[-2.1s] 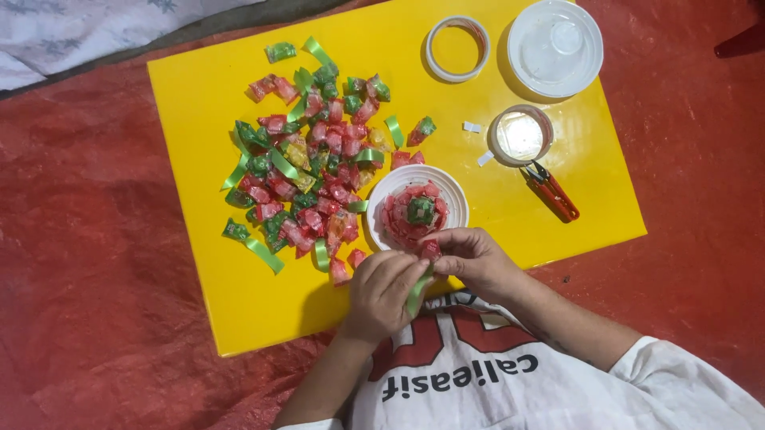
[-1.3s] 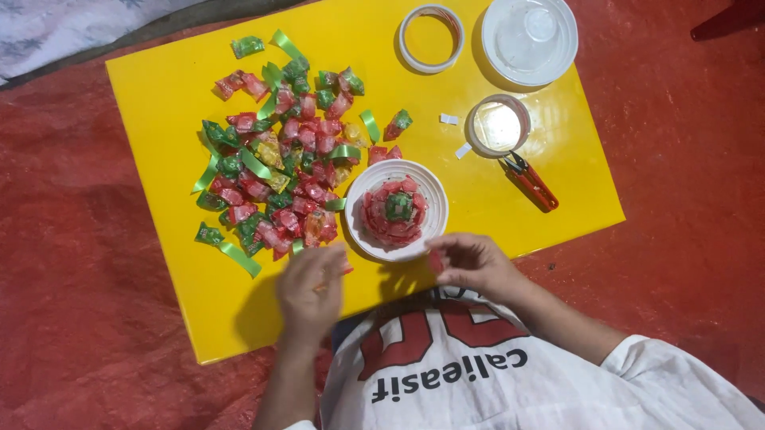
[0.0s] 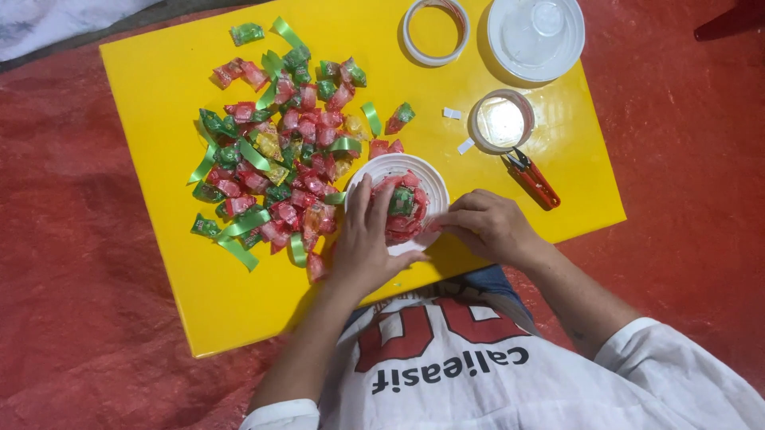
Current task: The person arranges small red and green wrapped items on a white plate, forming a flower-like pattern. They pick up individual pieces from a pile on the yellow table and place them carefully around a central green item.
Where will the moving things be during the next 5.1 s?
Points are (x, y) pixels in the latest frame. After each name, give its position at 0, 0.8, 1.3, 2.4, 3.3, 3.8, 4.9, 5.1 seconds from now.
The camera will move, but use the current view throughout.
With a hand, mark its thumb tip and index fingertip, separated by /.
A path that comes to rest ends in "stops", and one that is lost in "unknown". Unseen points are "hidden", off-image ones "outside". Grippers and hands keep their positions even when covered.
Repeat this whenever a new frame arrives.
green wrapped candy: (404, 112) (404, 112) (404, 112) (404, 112) (404, 112) (404, 112) (440, 191) (423, 220)
red wrapped candy: (393, 124) (393, 124) (393, 124) (393, 124) (393, 124) (393, 124) (425, 192) (398, 222)
left hand: (426, 254)/(390, 180) (422, 247)/(414, 183) (420, 244)/(413, 184) (400, 233)/(376, 173) (328, 221)/(324, 211) (331, 221)/(328, 213) (341, 235)/(337, 223) (403, 238)/(383, 206)
right hand: (446, 223)/(437, 219) (432, 230)/(430, 226) (429, 222)/(431, 223) (443, 232)/(438, 229) (426, 157)/(423, 152) (424, 137)/(414, 135) (429, 207)/(425, 179) (416, 238)/(405, 207)

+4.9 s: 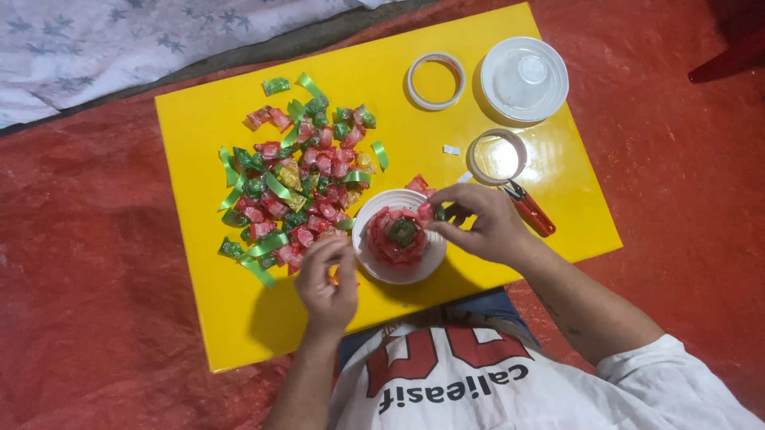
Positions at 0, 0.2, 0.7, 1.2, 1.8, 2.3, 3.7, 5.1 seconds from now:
green wrapped candy: (439, 214) (423, 239) (468, 188) (443, 175) stops
red wrapped candy: (424, 214) (400, 240) (370, 270) (403, 280) (407, 288) (341, 248) (440, 312) (426, 254)
left hand: (351, 253)/(347, 242) (405, 254)/(388, 227) (379, 268)/(376, 262) (410, 291)/(405, 284) (414, 294)/(412, 290) (351, 254)/(351, 245) (443, 346)/(439, 305) (416, 269)/(400, 207)
right hand: (429, 228)/(425, 203) (417, 255)/(407, 227) (456, 202)/(461, 166) (455, 201)/(461, 182) (462, 223)/(466, 214) (460, 224)/(460, 216) (444, 294)/(424, 301) (432, 255)/(428, 253)

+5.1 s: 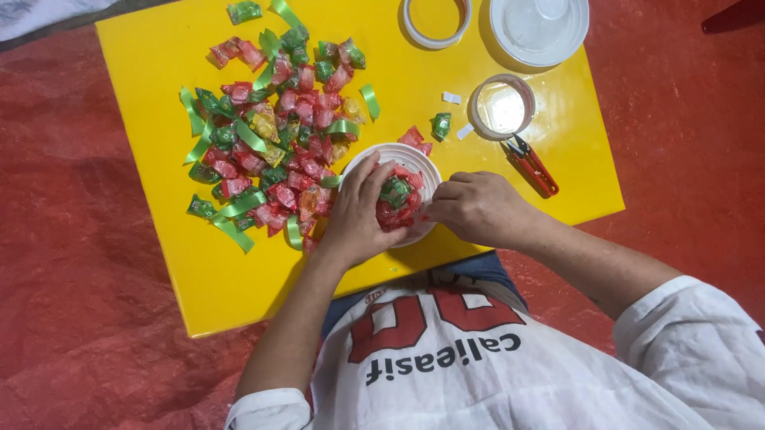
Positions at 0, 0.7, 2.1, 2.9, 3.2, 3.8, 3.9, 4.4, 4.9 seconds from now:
left hand: (409, 231)/(394, 162) (413, 238)/(399, 167) (414, 233)/(395, 159) (357, 234)/(356, 227) (378, 247)/(375, 242) (376, 246)/(376, 244) stops
right hand: (428, 217)/(423, 215) (423, 216)/(424, 213) (429, 211)/(426, 208) (439, 221)/(434, 213) (434, 224)/(435, 219) (423, 252)/(425, 240) (424, 251)/(424, 240) (428, 255)/(426, 254) (426, 259)/(426, 255)

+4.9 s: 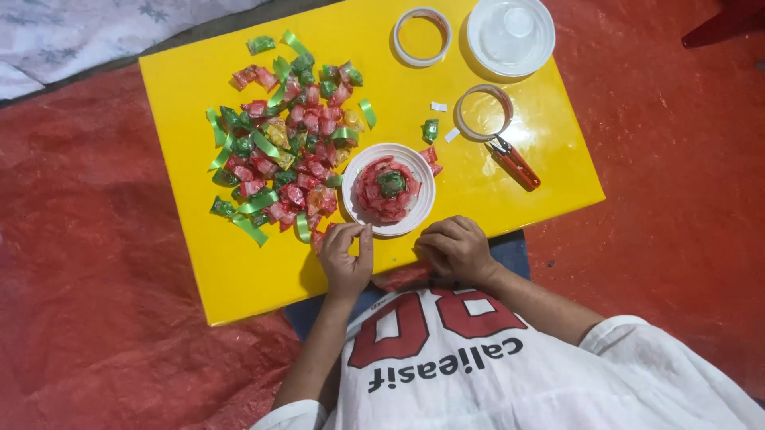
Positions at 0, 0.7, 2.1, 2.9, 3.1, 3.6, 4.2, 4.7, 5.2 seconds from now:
red wrapped candy: (251, 188) (251, 188) hidden (334, 204) (333, 206) (332, 202) (261, 206) (252, 188) hidden
left hand: (369, 229)/(370, 229) (372, 232)/(374, 235) (247, 181)/(246, 183) (339, 222)/(345, 222) (342, 227)/(347, 223) (332, 211)/(334, 210) (276, 197)/(268, 191) (259, 197)/(252, 181) (245, 177)/(246, 160)
right hand: (419, 247)/(419, 242) (443, 238)/(440, 234) (441, 235)/(436, 229) stops

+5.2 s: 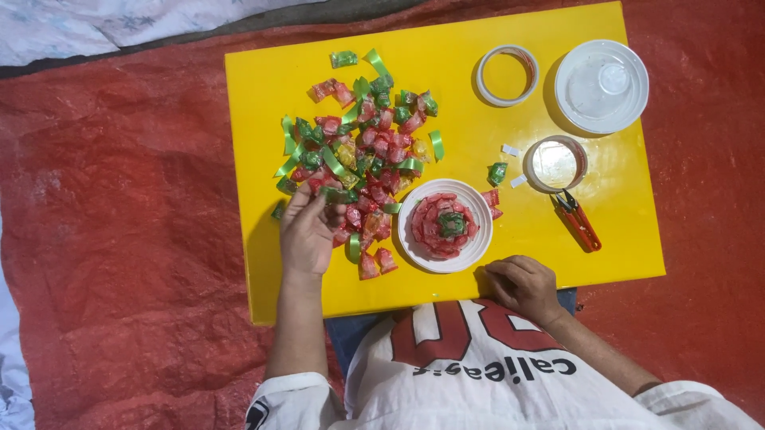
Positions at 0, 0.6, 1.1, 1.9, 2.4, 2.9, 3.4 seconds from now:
red wrapped candy: hidden hidden (306, 201) (309, 201) (433, 255) (480, 311) (484, 258)
left hand: (320, 196)/(322, 179) (305, 185)/(308, 179) (319, 193)/(315, 184) (332, 194)/(321, 187) (455, 271)/(440, 254) (492, 328)/(475, 300) (468, 293)/(442, 229)
right hand: (490, 278)/(487, 269) (490, 275)/(486, 267) (488, 274)/(485, 267) (487, 275)/(486, 268) (494, 267)/(486, 255) (485, 316)/(479, 306) (484, 266)/(483, 254)

